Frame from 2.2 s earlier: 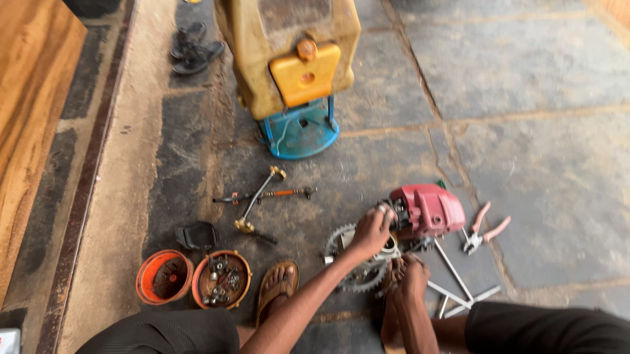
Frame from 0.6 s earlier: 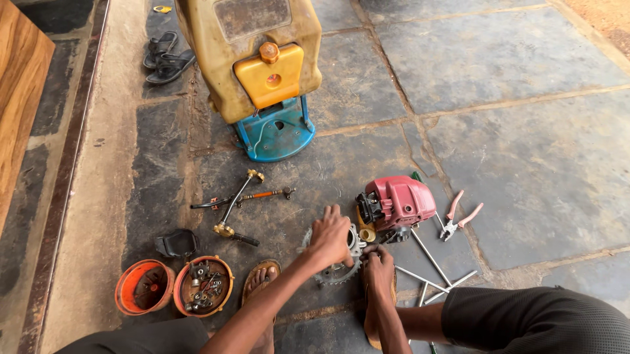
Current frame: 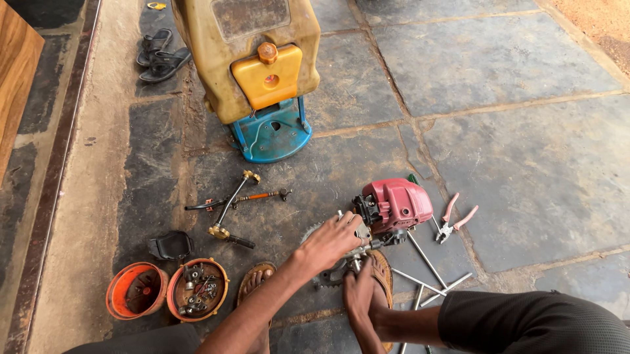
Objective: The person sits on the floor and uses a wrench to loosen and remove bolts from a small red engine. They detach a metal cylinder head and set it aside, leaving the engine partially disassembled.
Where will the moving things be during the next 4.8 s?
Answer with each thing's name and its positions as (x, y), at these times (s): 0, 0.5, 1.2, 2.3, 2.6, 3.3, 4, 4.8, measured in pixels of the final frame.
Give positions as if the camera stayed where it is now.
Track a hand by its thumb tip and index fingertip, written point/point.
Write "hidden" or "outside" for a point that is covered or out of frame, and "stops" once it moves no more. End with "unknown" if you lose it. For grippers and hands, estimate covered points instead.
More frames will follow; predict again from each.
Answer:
silver metal cylinder head: (354, 241) (345, 244) (337, 243) (336, 241) (335, 241) (342, 240) stops
small steel wrench: hidden hidden (326, 269) (342, 262) (340, 269) (332, 278) (327, 284) (325, 283)
left hand: (336, 240)/(352, 240) (322, 265)/(344, 242) (312, 265)/(330, 225) (306, 272)/(309, 222) (313, 276)/(309, 225) (330, 236)/(328, 235) (339, 230)/(330, 230) (327, 228)/(322, 235)
right hand: (352, 275)/(362, 257) (332, 270)/(348, 268) (320, 273)/(318, 281) (354, 255)/(355, 278) (345, 276)/(353, 263) (343, 274)/(345, 275) (319, 290)/(317, 298) (302, 288)/(304, 286)

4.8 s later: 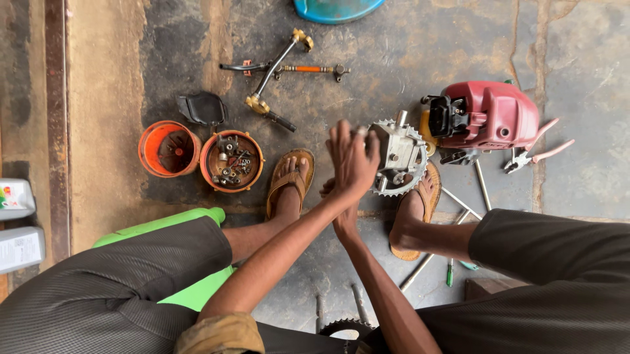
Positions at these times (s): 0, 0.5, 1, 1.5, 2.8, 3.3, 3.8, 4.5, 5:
silver metal cylinder head: (392, 149) (368, 142) (371, 133) (386, 146) (391, 151) (392, 148) (391, 148) (389, 152) (397, 154)
small steel wrench: (353, 190) (351, 188) (354, 185) (360, 193) (369, 190) (372, 182) hidden hidden (363, 213)
left hand: (375, 134)/(365, 141) (341, 142)/(321, 156) (341, 140)/(331, 158) (361, 140)/(347, 154) (367, 144)/(353, 159) (367, 141)/(354, 160) (366, 139)/(355, 158) (377, 143)/(353, 141) (386, 139)/(360, 149)
right hand: (328, 192)/(328, 189) (341, 199)/(339, 198) (345, 197)/(339, 202) (355, 203)/(345, 215) (369, 212)/(368, 181) (372, 212)/(371, 174) (381, 210)/(374, 181) (402, 142)/(403, 134) (362, 231)/(363, 228)

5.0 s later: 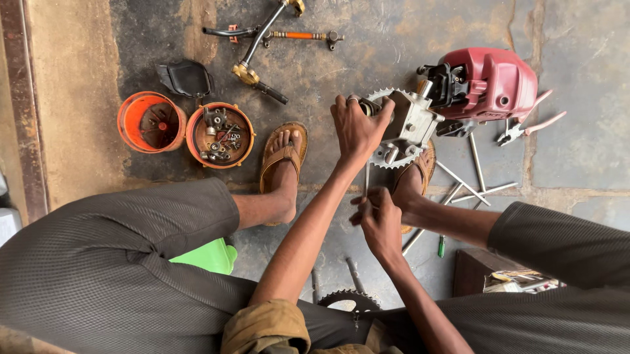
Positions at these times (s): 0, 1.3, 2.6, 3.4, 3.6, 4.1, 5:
silver metal cylinder head: (405, 119) (407, 115) (408, 113) (404, 110) (407, 112) (405, 110) (409, 105)
small steel wrench: (367, 182) (370, 167) (368, 170) (460, 105) (385, 163) (374, 158) (433, 124)
left hand: (394, 103)/(364, 115) (387, 97)/(358, 106) (388, 98)/(358, 106) (385, 89)/(362, 106) (385, 88)/(363, 106) (383, 86)/(362, 107) (387, 81)/(369, 97)
right hand: (366, 201)/(367, 197) (361, 183)/(371, 174) (362, 179)/(370, 173) (478, 131)/(481, 111) (390, 179)/(392, 160) (372, 174)/(383, 153) (448, 138)/(450, 118)

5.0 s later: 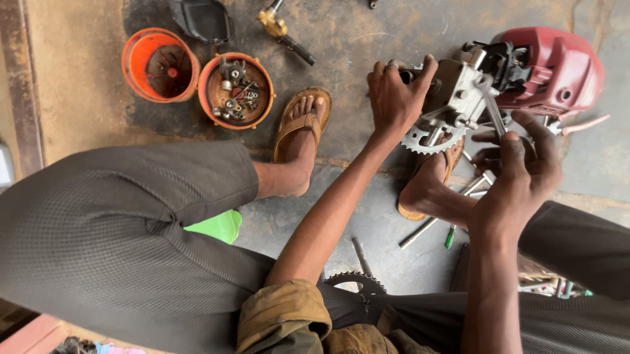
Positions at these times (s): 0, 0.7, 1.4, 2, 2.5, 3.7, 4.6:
silver metal cylinder head: (455, 93) (449, 92) (441, 90) (446, 87) (440, 87) (437, 84) (435, 81)
small steel wrench: (495, 116) (468, 135) (468, 133) (446, 131) (438, 125) (444, 105) (448, 102)
left hand: (437, 63)/(409, 80) (396, 107)/(406, 106) (386, 96)/(392, 107) (390, 96)/(399, 100) (383, 93)/(390, 101) (388, 88)/(390, 97) (383, 94)/(398, 89)
right hand: (511, 134)/(517, 111) (483, 139)/(485, 128) (479, 140)/(472, 131) (464, 133)/(457, 121) (451, 135)/(446, 124) (437, 133)/(429, 128) (439, 132)/(431, 125)

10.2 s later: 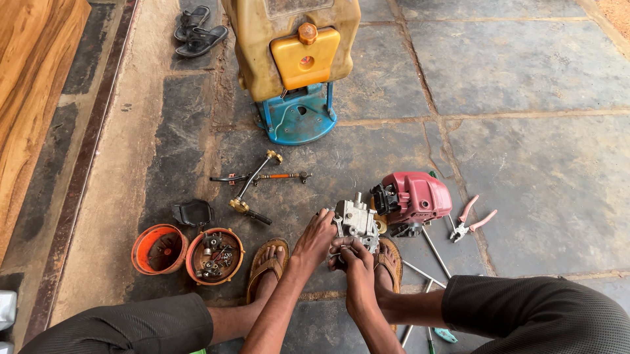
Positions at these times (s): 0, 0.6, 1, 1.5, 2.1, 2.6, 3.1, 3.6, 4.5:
small steel wrench: (340, 232) (340, 233) (340, 233) (339, 232) (340, 233) (340, 233) (341, 233) (341, 233) (352, 251)
right hand: (343, 250)/(335, 246) (342, 250)/(334, 247) (342, 251)/(333, 246) (342, 249)/(334, 246) (342, 248)/(334, 247) (342, 249)/(334, 247) (342, 250)/(335, 248) (342, 250)/(335, 248) (348, 268)/(351, 269)

